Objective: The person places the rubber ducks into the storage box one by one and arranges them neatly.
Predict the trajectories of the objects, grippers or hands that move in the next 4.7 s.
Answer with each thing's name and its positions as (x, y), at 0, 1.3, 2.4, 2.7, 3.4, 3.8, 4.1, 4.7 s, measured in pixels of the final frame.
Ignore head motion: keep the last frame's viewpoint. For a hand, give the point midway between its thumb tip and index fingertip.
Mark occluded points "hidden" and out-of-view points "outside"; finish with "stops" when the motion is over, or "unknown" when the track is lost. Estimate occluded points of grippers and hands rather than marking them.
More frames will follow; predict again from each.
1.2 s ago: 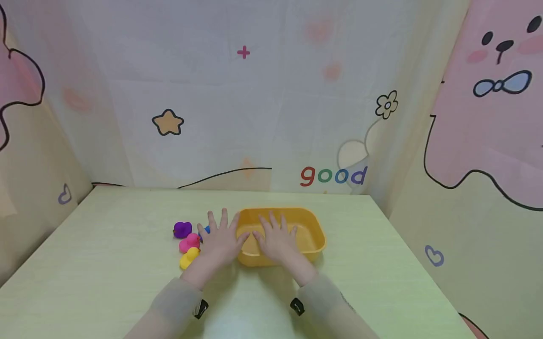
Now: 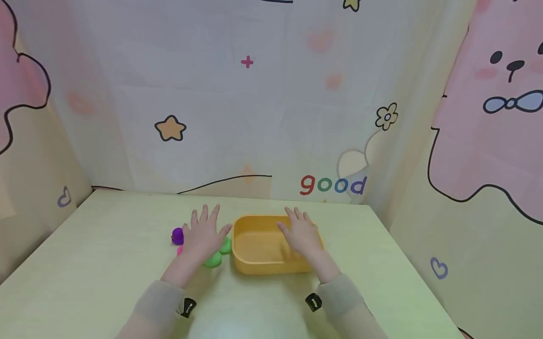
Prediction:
purple rubber duck: (178, 236) (178, 236) (178, 236) (182, 234) (183, 236) (170, 229) (168, 228) (181, 222)
left hand: (230, 211) (185, 210) (188, 222) (186, 229) (190, 233) (180, 226) (179, 224) (188, 218)
right hand: (284, 213) (317, 227) (317, 237) stops

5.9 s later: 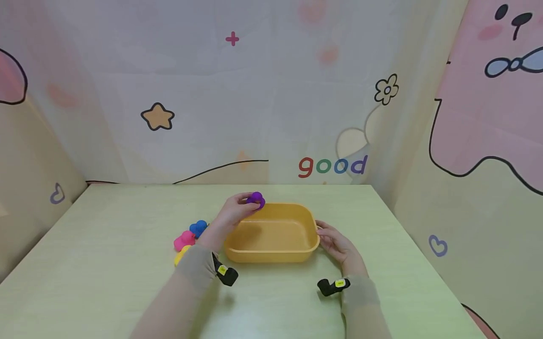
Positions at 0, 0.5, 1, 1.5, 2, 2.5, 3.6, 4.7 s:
purple rubber duck: (256, 201) (282, 208) (293, 216) (294, 223) (293, 227) stops
left hand: (261, 199) (287, 206) (297, 214) (298, 221) (297, 224) (294, 222) (219, 203) (199, 233)

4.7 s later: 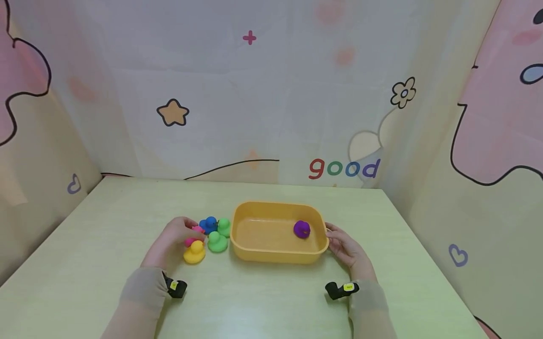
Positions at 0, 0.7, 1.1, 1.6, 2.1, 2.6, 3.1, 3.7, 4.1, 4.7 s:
pink rubber duck: (195, 234) (190, 231) (188, 222) (186, 222) (187, 221) (187, 222) (187, 220) (185, 212) (193, 204) (226, 193)
left hand: (209, 230) (203, 226) (199, 218) (196, 219) (196, 215) (197, 217) (197, 215) (196, 208) (204, 201) (234, 190)

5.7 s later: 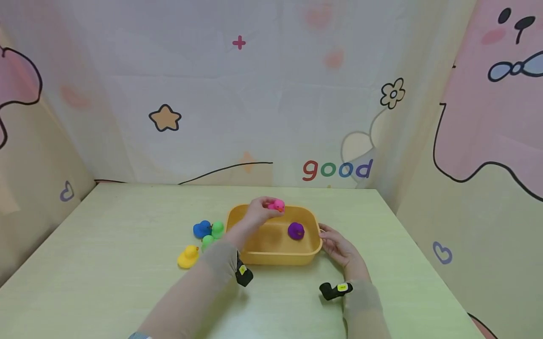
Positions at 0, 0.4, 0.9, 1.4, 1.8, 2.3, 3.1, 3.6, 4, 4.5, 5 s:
pink rubber duck: (277, 206) (283, 217) (282, 223) (280, 228) stops
blue rubber duck: (202, 229) (202, 229) (202, 229) (202, 229) (202, 229) (202, 229) (202, 229) (202, 228) (202, 228) (202, 227) (191, 223)
left hand: (283, 205) (287, 215) (287, 222) (285, 225) (283, 226) (265, 210) (215, 213) (215, 221) (215, 224) (215, 224) (204, 219)

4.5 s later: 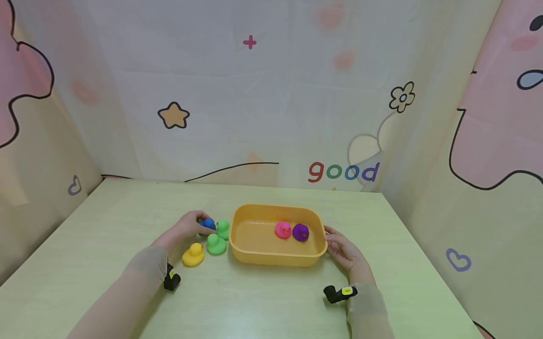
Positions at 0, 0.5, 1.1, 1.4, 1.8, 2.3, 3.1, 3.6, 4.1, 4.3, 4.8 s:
blue rubber duck: (207, 225) (197, 221) (192, 223) (191, 223) (191, 223) (191, 223) (187, 209) (196, 205) (219, 202) (231, 203) (252, 209)
left hand: (220, 223) (210, 217) (204, 219) (202, 219) (198, 218) (202, 218) (198, 206) (206, 203) (226, 199) (237, 200) (259, 207)

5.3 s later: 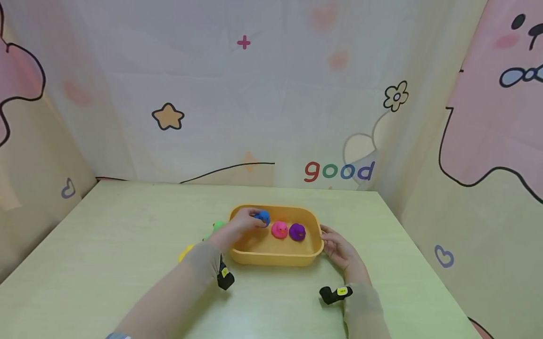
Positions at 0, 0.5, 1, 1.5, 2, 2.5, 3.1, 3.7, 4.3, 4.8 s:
yellow rubber duck: (186, 251) (186, 251) (186, 251) (186, 251) (186, 251) (186, 251) (186, 251) (186, 253) (185, 248) (178, 230)
left hand: (267, 216) (269, 221) (268, 223) (268, 219) (242, 204) (210, 221) (204, 241) (205, 249) (203, 245) (196, 226)

